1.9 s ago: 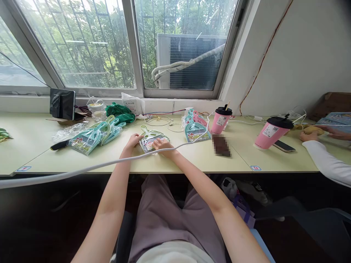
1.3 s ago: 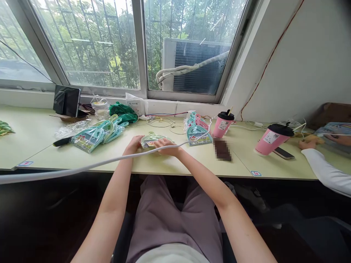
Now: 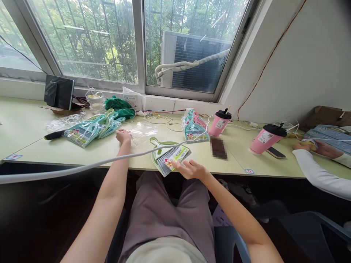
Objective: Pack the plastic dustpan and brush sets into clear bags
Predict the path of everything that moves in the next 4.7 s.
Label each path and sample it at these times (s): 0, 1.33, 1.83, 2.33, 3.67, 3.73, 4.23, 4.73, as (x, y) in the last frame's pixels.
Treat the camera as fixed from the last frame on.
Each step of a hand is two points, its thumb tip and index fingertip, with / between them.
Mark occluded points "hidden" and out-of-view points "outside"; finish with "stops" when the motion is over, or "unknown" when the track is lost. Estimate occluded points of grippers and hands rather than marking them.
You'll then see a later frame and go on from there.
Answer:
light green plastic dustpan: (167, 156) (170, 149) (164, 149) (162, 144) (161, 140) (159, 139) (164, 140) (165, 141)
small green brush with grey bristles: (169, 158) (168, 150) (165, 148) hidden (181, 150) (174, 146) (165, 143) (165, 142)
colorful printed label card: (177, 157) (201, 147) stops
left hand: (125, 130)/(122, 128) (167, 137)/(165, 140) (166, 135)/(163, 139) (158, 134)/(156, 137) (158, 130)/(158, 133) (158, 130)/(158, 133) (163, 134)/(159, 133) (164, 133)/(160, 137)
right hand: (177, 167)/(168, 164) (174, 140)/(172, 141) (172, 135)/(171, 140) unknown

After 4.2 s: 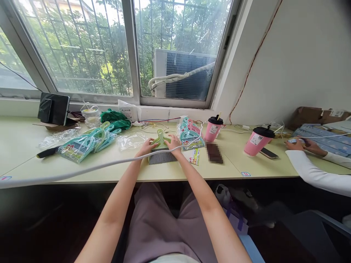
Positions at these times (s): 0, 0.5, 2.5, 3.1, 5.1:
light green plastic dustpan: (161, 150) (162, 150) (168, 152) (168, 153) (162, 143)
small green brush with grey bristles: (162, 152) (162, 151) (168, 153) (168, 154) (163, 145)
colorful printed label card: (195, 156) (195, 156) (195, 156) (195, 156) (165, 152)
left hand: (160, 144)/(156, 142) (160, 143)/(157, 147) (164, 143)/(165, 144) (165, 144)/(163, 147) (161, 145)/(155, 138)
right hand: (166, 141)/(168, 137) (167, 145)/(168, 147) (165, 138)/(168, 141) (168, 138)/(169, 139) (165, 153)/(164, 148)

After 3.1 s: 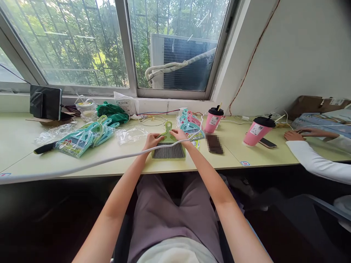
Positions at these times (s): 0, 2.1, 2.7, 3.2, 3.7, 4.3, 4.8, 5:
light green plastic dustpan: (168, 145) (161, 136) (158, 131) (169, 130) (169, 131) (173, 129) (171, 137) (172, 141)
small green brush with grey bristles: (168, 147) (163, 138) (161, 132) (171, 132) (170, 133) (174, 131) (173, 139) (173, 143)
colorful printed label card: (196, 145) (166, 144) (163, 136) (174, 135) (175, 136) (178, 134) (177, 142) (178, 145)
clear plastic bag: (131, 135) (131, 135) (131, 135) (137, 136) (142, 136) (131, 143) (134, 147) (136, 146)
left hand: (165, 137)/(163, 140) (161, 138)/(155, 131) (159, 133)/(152, 127) (150, 137)/(148, 141) (150, 146)/(151, 142) (147, 145)/(148, 138) (147, 150)/(149, 148) (149, 153)/(151, 145)
right hand: (168, 131)/(169, 132) (166, 146)/(163, 141) (162, 137)/(165, 137) (171, 137)/(173, 135) (172, 136)/(174, 136) (173, 137)/(175, 136) (176, 143)/(178, 142) (177, 146)/(178, 145)

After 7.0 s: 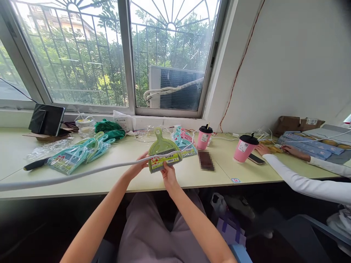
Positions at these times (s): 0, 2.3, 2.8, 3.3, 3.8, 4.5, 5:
light green plastic dustpan: (163, 151) (164, 158) (162, 162) (162, 163) (161, 162) (163, 160) (163, 155)
small green brush with grey bristles: (164, 153) (165, 159) (166, 162) (167, 163) (164, 161) (165, 161) (165, 156)
colorful printed label card: (165, 160) (169, 164) (171, 167) (172, 166) (173, 162) (169, 162) (170, 159)
clear plastic bag: (155, 151) (155, 154) (157, 160) (157, 162) (158, 162) (160, 158) (162, 153)
right hand: (163, 161)/(164, 160) (172, 163)/(174, 157) (174, 164)/(173, 160) (173, 165)/(170, 159) (172, 166)/(169, 159) (170, 164)/(169, 156) (169, 160)/(173, 152)

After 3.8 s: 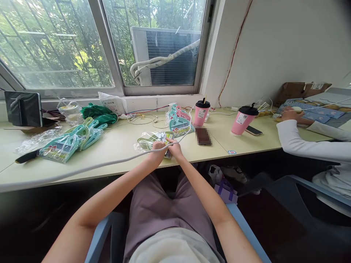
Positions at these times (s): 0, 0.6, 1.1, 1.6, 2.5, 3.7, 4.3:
light green plastic dustpan: (156, 142) (158, 140) (157, 135) (165, 126) (175, 126) (169, 132) (168, 133)
small green brush with grey bristles: (160, 141) (160, 141) (159, 136) (166, 128) (175, 129) (169, 134) (168, 135)
colorful printed label card: (168, 141) (164, 142) (164, 139) (168, 132) (176, 133) (170, 138) (168, 139)
clear plastic bag: (153, 142) (155, 139) (156, 134) (165, 126) (175, 127) (169, 133) (168, 134)
left hand: (166, 148)/(167, 154) (141, 131)/(147, 131) (143, 121)/(154, 122) (161, 130)/(167, 128) (167, 147)/(169, 152) unknown
right hand: (167, 146)/(165, 139) (166, 144)/(164, 136) (164, 139)/(167, 131) (169, 134)/(174, 129) (177, 136)/(182, 135) (174, 144)/(174, 139) (172, 146)/(174, 139)

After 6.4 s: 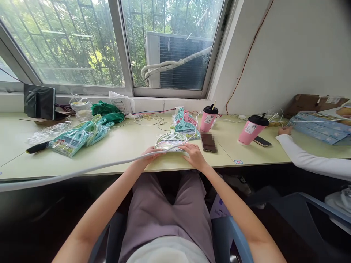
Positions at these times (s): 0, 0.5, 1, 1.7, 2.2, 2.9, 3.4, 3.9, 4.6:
light green plastic dustpan: (171, 141) (168, 147) (169, 147) (168, 147) (166, 145) (166, 147) (167, 143) (167, 139) (165, 142)
small green brush with grey bristles: (171, 143) (168, 149) (169, 150) (168, 149) (166, 147) (166, 149) (167, 145) (167, 141) (165, 144)
colorful printed label card: (171, 147) (168, 154) (170, 153) (168, 152) (165, 150) (166, 152) (166, 148) (165, 141) (164, 147)
clear plastic bag: (171, 142) (168, 149) (169, 148) (168, 148) (166, 146) (166, 147) (167, 144) (167, 140) (165, 144)
left hand: (164, 150)/(164, 147) (158, 168)/(160, 155) (168, 163)/(173, 162) (170, 164)/(172, 167) (173, 161)/(170, 161) (174, 161)/(174, 161) (178, 163)/(186, 165) (174, 156)/(174, 157) (171, 159)/(171, 161)
right hand: (182, 154)/(178, 147) (178, 162)/(176, 162) (182, 160)/(177, 154) (179, 160)/(174, 154) (178, 154)/(174, 152) (177, 154)/(175, 147) (177, 151)/(174, 145) stops

